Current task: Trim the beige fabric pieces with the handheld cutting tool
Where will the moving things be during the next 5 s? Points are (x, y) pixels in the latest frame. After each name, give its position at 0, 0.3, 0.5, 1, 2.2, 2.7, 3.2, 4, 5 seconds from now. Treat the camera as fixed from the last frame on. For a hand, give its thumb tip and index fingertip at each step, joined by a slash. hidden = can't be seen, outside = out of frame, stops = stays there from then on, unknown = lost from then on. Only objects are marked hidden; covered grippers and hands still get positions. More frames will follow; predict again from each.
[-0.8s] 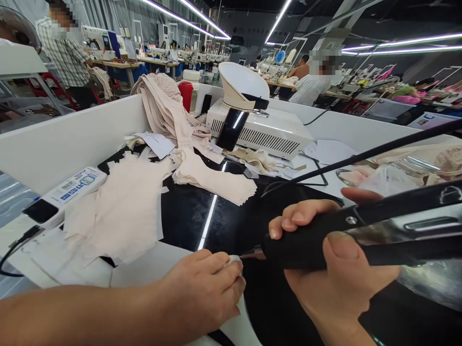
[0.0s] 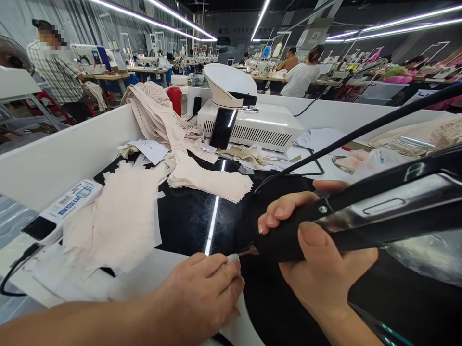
black handheld cutting tool: (365, 213) (372, 213) (365, 214) (357, 214) (355, 219) (448, 298) outside outside (405, 288)
thin beige fabric piece: (188, 288) (187, 288) (186, 288) (186, 287) (183, 282) (180, 256) (179, 257) (178, 257) (179, 251)
left hand: (242, 297)/(240, 276) (240, 297)/(240, 277) (239, 300)/(240, 277) (244, 296)/(238, 278) (241, 294)/(234, 275) (252, 301)/(246, 287) (258, 327)/(250, 294) (257, 328)/(250, 294) (236, 282)/(235, 288)
right hand: (294, 214)/(314, 187) (302, 212)/(323, 183) (295, 217)/(316, 188) (289, 210)/(308, 189) (286, 210)/(323, 180) (338, 248)/(432, 217) (366, 270)/(442, 239) (358, 270)/(439, 238) unknown

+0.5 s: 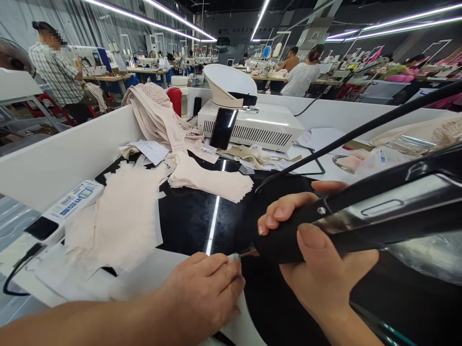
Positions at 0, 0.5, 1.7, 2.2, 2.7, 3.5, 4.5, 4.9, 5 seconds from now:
black handheld cutting tool: (365, 213) (357, 213) (355, 218) (449, 296) outside outside (406, 287) (383, 278) (369, 271)
thin beige fabric piece: (188, 288) (187, 286) (184, 282) (181, 256) (180, 257) (179, 257) (180, 251) stops
left hand: (240, 300)/(241, 277) (245, 296)/(239, 278) (242, 294)/(235, 275) (253, 301)/(247, 287) (260, 327)/(251, 294) (258, 328)/(251, 294) (237, 282)/(236, 288) stops
right hand: (295, 216)/(316, 187) (289, 209)/(309, 189) (286, 210)/(324, 180) (338, 247)/(432, 216) (367, 268)/(442, 237) (359, 268)/(439, 237) unknown

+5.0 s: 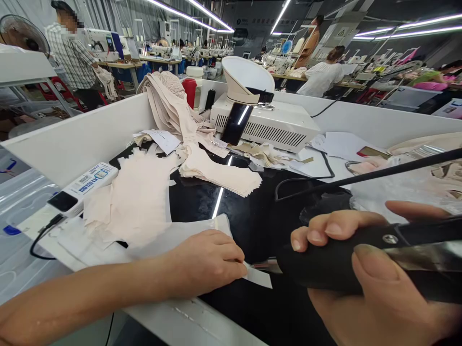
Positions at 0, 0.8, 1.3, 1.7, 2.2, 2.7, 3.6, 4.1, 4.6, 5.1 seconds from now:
black handheld cutting tool: (383, 258) (401, 270) (403, 285) (417, 294) outside (409, 191) (358, 189) (355, 189) (356, 191) (371, 199)
thin beige fabric piece: (186, 235) (187, 236) (187, 235) (186, 235) (212, 253) (213, 264) (205, 257) stops
left hand: (240, 266)/(237, 275) (238, 265)/(236, 274) (237, 266)/(236, 274) (236, 265)/(235, 273) (220, 241)/(220, 248) (220, 245)/(216, 249) (222, 247)/(229, 230) (224, 248)/(234, 234) (227, 249)/(235, 234) (230, 251)/(237, 233)
right hand: (331, 229)/(381, 203) (332, 235)/(399, 218) (351, 256)/(392, 227) (360, 254)/(404, 234) (342, 222)/(417, 207) (302, 187)/(367, 188) (292, 183)/(318, 180) (287, 183)/(318, 181) (286, 185)/(309, 179) (289, 193)/(315, 186)

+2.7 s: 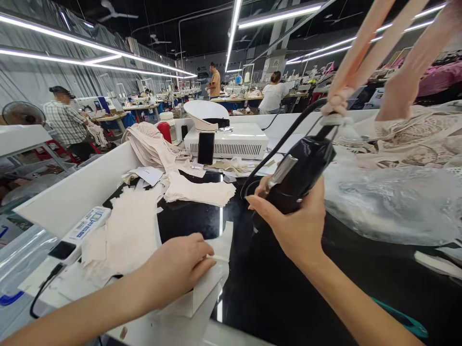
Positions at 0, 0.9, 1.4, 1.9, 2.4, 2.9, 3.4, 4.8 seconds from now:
black handheld cutting tool: (292, 178) (271, 183) (270, 184) (272, 185) (276, 188) (280, 192) (282, 194) (284, 204)
left hand: (211, 258)/(209, 263) (217, 262)/(219, 242) (217, 261)/(224, 245) (220, 261)/(224, 245) (223, 263)/(226, 243) (223, 263)/(228, 242) (214, 268)/(209, 270) (202, 247)/(217, 245)
right hand: (240, 190)/(280, 181) (232, 189)/(252, 182) (231, 190)/(253, 183) (232, 191)/(249, 182) (232, 196)/(251, 187) (230, 204)/(253, 189) (237, 200)/(256, 188) (243, 198)/(263, 187)

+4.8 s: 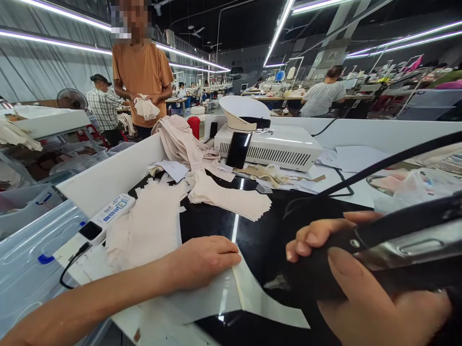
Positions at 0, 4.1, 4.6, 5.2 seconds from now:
black handheld cutting tool: (383, 255) hidden hidden (358, 204)

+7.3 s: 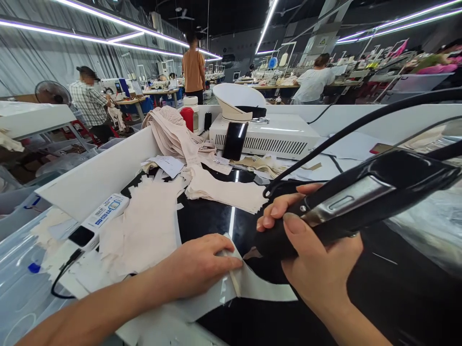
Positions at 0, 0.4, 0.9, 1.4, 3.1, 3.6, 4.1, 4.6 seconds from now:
black handheld cutting tool: (354, 204) (351, 204) (358, 223) (359, 231) hidden hidden hidden hidden
thin beige fabric piece: (222, 288) (221, 289) (214, 268) (206, 249) (220, 271) (228, 244) (235, 219) (230, 189)
left hand: (230, 263)/(240, 265) (229, 264)/(240, 266) (230, 254)/(233, 259) (225, 259)/(233, 264) (253, 291)/(255, 288) unknown
right hand: (271, 201)/(299, 190) (268, 206)/(297, 194) (280, 213)/(315, 205) (291, 220)/(312, 207) unknown

